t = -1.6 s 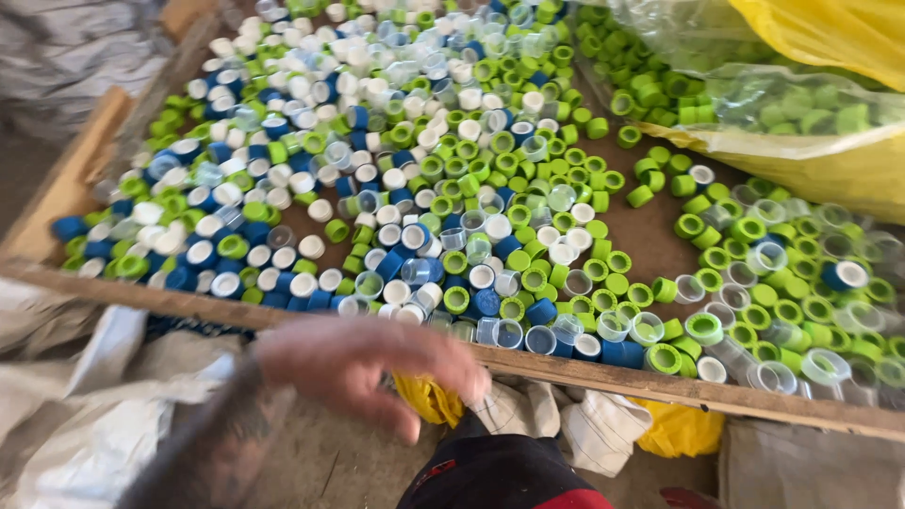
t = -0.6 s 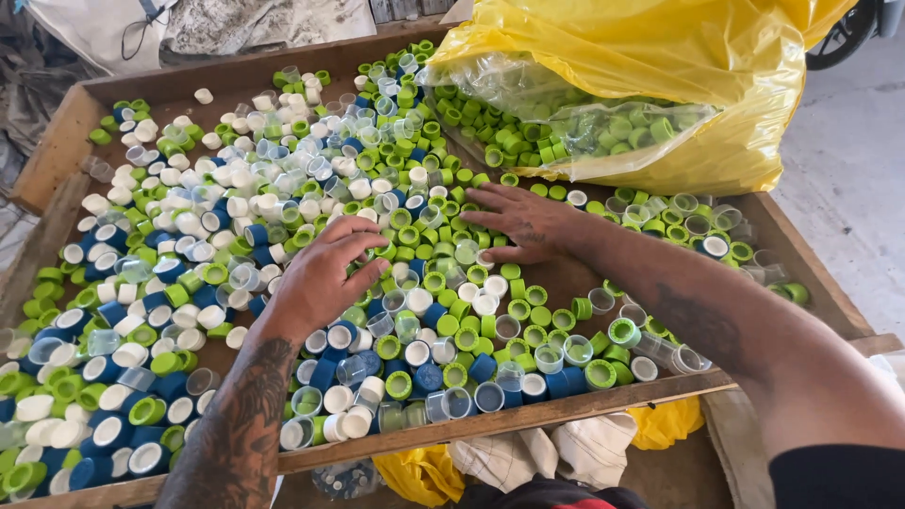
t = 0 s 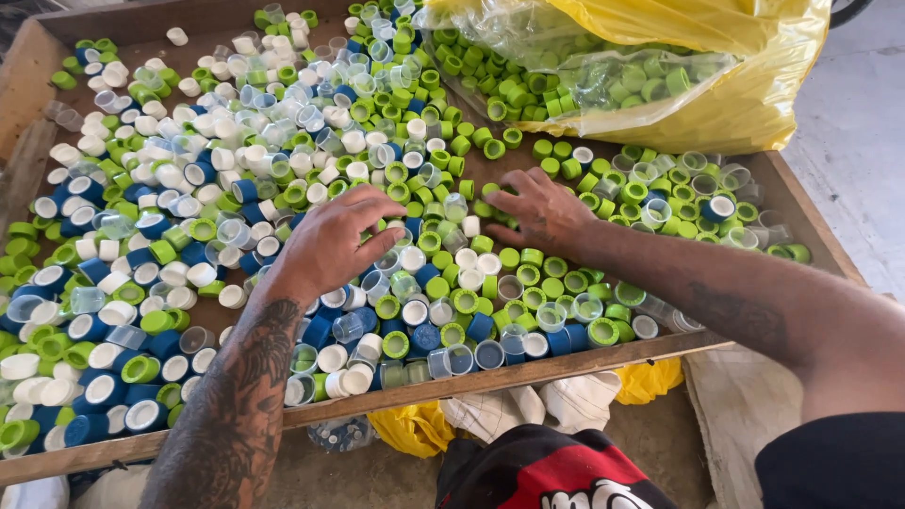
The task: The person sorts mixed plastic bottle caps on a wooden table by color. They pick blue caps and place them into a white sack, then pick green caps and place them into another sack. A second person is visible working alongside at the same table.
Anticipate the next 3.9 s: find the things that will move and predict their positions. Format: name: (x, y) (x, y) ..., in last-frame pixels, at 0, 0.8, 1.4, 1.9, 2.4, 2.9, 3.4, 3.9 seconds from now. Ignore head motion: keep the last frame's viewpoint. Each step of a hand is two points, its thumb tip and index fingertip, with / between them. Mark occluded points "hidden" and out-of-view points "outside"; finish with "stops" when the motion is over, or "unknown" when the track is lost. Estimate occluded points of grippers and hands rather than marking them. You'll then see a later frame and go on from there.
handful of green bottle caps: (493, 206) (694, 172) (750, 151) (775, 147) (771, 140) (756, 145) (746, 147) (742, 148)
left hand: (399, 229)/(405, 212) (486, 315)/(503, 256) (602, 227)/(594, 200) (597, 194)/(563, 135) (609, 214)/(599, 154) (617, 261)/(631, 202) (596, 264)/(620, 235) (597, 248)/(618, 224)
right hand: (486, 234)/(488, 198) (667, 176)/(671, 149) (729, 154)/(727, 126) (749, 149)/(751, 116) (748, 145)/(745, 115) (733, 145)/(738, 116) (720, 148)/(728, 121) (717, 147)/(727, 123)

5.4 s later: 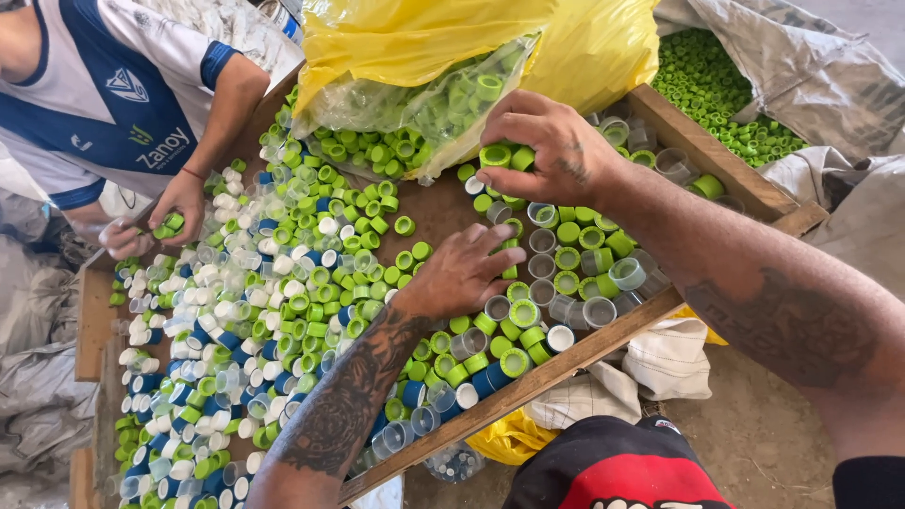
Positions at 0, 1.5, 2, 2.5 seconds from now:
handful of green bottle caps: (506, 157) (498, 167) (536, 163) (822, 418)
handful of green bottle caps: (503, 254) (459, 237) (382, 296) (610, 499)
left hand: (511, 281)/(520, 258) (472, 262)/(479, 238) (398, 300)/(386, 286) outside
right hand: (479, 174)/(483, 145) (474, 186)/(473, 154) (525, 146)/(505, 147) (836, 371)/(800, 383)

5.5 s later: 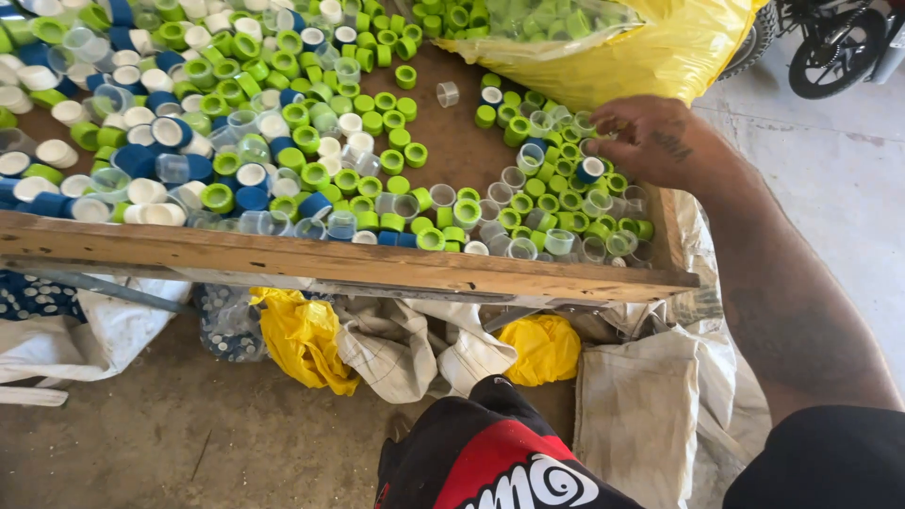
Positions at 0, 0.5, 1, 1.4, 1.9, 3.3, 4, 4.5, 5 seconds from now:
handful of green bottle caps: hidden hidden hidden hidden (487, 173) (574, 150) (555, 160) (531, 157) (560, 154)
right hand: (587, 148)/(590, 124) (553, 125)/(550, 103) (510, 153)/(521, 112) (553, 168)/(540, 138) (484, 193)/(466, 165) (567, 165)/(556, 163) (554, 173)/(535, 168) (525, 169)/(503, 147) (553, 169)/(538, 162)

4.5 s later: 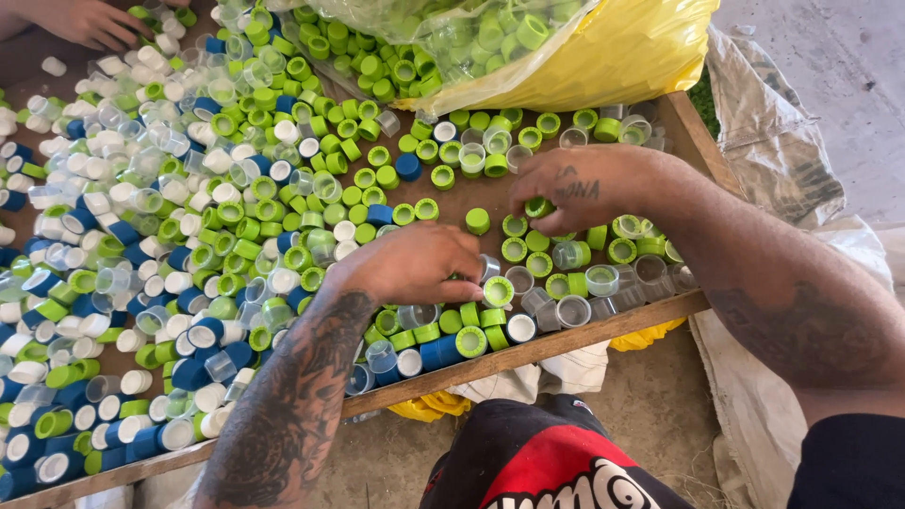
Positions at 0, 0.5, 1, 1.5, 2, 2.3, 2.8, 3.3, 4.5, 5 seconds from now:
handful of green bottle caps: (539, 206) (570, 185) (560, 215) (537, 212) (534, 172) (561, 132) (452, 216) (464, 225) (560, 131) (562, 123)
handful of green bottle caps: hidden hidden hidden (522, 242) (490, 183) (439, 172) hidden hidden hidden hidden
left hand: (484, 298)/(469, 292) (523, 264)/(539, 245) (516, 231)/(511, 220) (520, 269)/(518, 246) (513, 210)/(494, 191) (472, 175)/(441, 172) (417, 202)/(426, 201) (413, 213)/(422, 212) (465, 195)/(457, 172) (439, 186)/(454, 171)
right hand: (537, 226)/(504, 206) (569, 208)/(549, 201) (574, 232)/(531, 220) (542, 237)/(522, 221) (510, 199)/(486, 167) (552, 152)/(531, 110) (443, 236)/(418, 202) (461, 257)/(450, 240) (534, 153)/(516, 124) (542, 135)/(517, 113)

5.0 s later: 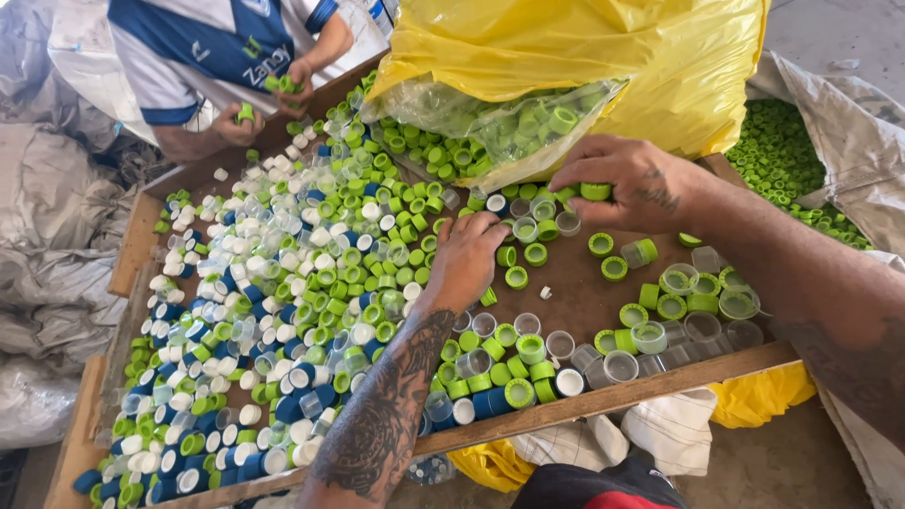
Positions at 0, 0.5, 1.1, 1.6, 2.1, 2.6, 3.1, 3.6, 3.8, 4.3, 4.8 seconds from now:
handful of green bottle caps: (588, 191) (595, 186) (605, 170) (606, 169) (604, 170) (609, 166) (615, 162) (600, 192) (606, 193) (602, 189) (625, 163)
handful of green bottle caps: hidden (483, 230) (481, 229) (464, 222) (496, 234) (527, 245) hidden hidden hidden hidden hidden
left hand: (494, 247)/(507, 234) (490, 243)/(487, 244) (502, 236)/(471, 239) (481, 218)/(461, 234) (510, 242)/(514, 229) (532, 242)/(529, 247) (467, 222)/(458, 203) (572, 276)/(536, 232) (590, 264)/(573, 246) (628, 300)/(631, 236) (622, 280)/(640, 241)
right hand: (571, 202)/(548, 185) (575, 196)/(555, 177) (586, 179)/(570, 163) (588, 178)/(569, 162) (584, 181)/(568, 165) (587, 178)/(571, 157) (591, 175)/(573, 153) (581, 210)/(560, 188) (589, 207)/(566, 188) (584, 198)/(561, 181) (606, 166)/(589, 153)

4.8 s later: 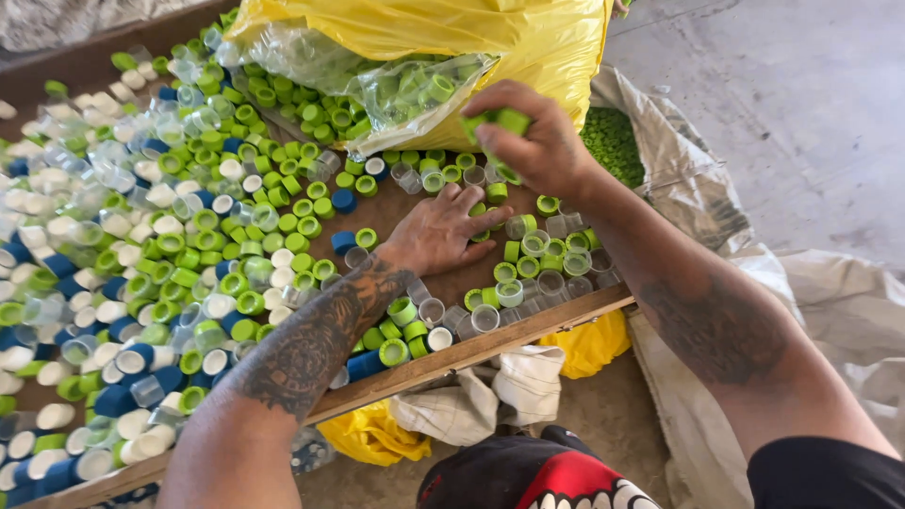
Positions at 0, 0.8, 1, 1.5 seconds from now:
handful of green bottle caps: (496, 127) (736, 433) (711, 420) (709, 342)
left hand: (494, 244)/(509, 209) (482, 238)/(494, 213) (480, 240)/(487, 219) (499, 241)/(497, 217)
right hand: (480, 128)/(465, 113) (762, 407)/(753, 400) (731, 400)/(717, 385) (713, 317)/(698, 311)

